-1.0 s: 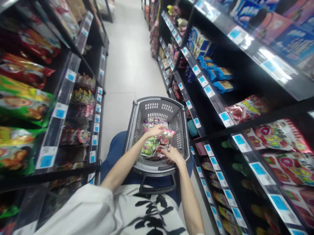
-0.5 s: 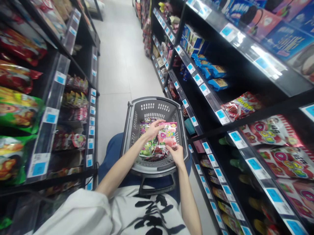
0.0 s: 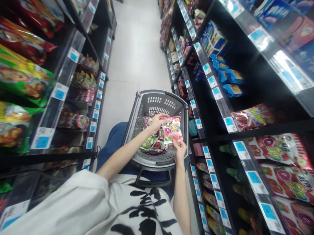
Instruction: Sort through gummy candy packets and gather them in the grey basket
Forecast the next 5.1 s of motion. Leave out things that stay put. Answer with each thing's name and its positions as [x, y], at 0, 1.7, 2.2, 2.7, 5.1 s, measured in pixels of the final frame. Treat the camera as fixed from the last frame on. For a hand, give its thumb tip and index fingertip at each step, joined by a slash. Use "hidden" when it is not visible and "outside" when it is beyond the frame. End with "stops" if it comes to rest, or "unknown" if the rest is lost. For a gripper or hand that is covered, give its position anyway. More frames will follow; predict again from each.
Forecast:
pink gummy candy packet: [172, 129] [170, 127] [163, 123] [156, 119] [117, 89]
right hand: [173, 139]/[173, 141] [173, 139]/[169, 141] [170, 139]/[170, 138] [168, 140]/[170, 137] [121, 95]/[121, 86]

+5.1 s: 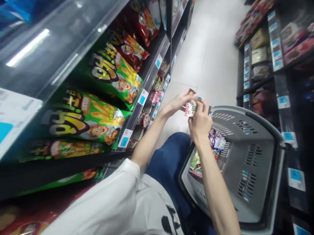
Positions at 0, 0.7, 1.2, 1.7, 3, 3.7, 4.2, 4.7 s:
pink gummy candy packet: [192, 106] [180, 116] [179, 117] [183, 116] hidden [154, 99] hidden hidden
left hand: [197, 94]/[197, 102] [156, 104]/[154, 98] [158, 100]/[157, 98] unknown
right hand: [195, 114]/[198, 102] [187, 120]/[185, 119] [188, 121]/[185, 120] [190, 120]/[187, 120] [185, 120]/[187, 121] stops

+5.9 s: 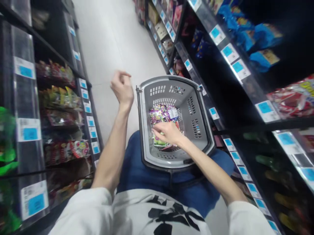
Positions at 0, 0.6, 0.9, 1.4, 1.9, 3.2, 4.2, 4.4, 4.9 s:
red and white gummy candy packet: [174, 127] [183, 127] [183, 130] [191, 120] [189, 107] [192, 111] [195, 109] stops
right hand: [154, 130]/[154, 130] [180, 143]/[179, 141] [181, 143]/[181, 141] [190, 130]/[196, 119] [191, 122]/[191, 115] [196, 120]/[196, 116] [194, 121]/[190, 129] stops

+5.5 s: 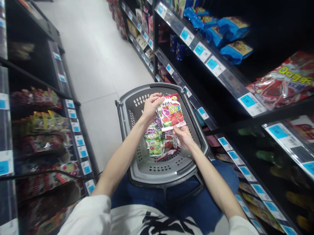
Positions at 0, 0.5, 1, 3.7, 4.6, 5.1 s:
right hand: [174, 126]/[174, 134] [170, 134]/[169, 135] [167, 134]/[169, 135] [162, 136]/[161, 133] [162, 135]/[159, 133] [164, 136]/[159, 135]

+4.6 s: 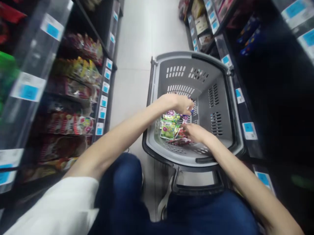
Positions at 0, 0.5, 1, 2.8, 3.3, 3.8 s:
red and white gummy candy packet: [182, 134] [180, 138] [183, 140] [199, 108] [200, 109] [197, 106]
right hand: [186, 133]/[183, 130] [187, 136]/[181, 131] [186, 140]/[181, 138] unknown

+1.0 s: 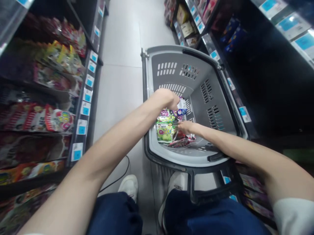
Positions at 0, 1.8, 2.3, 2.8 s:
red and white gummy candy packet: [181, 133] [200, 87] [201, 89] [198, 87]
left hand: [177, 113]/[174, 108] [202, 92]/[197, 75] [190, 105]/[190, 97] [182, 98]/[184, 94]

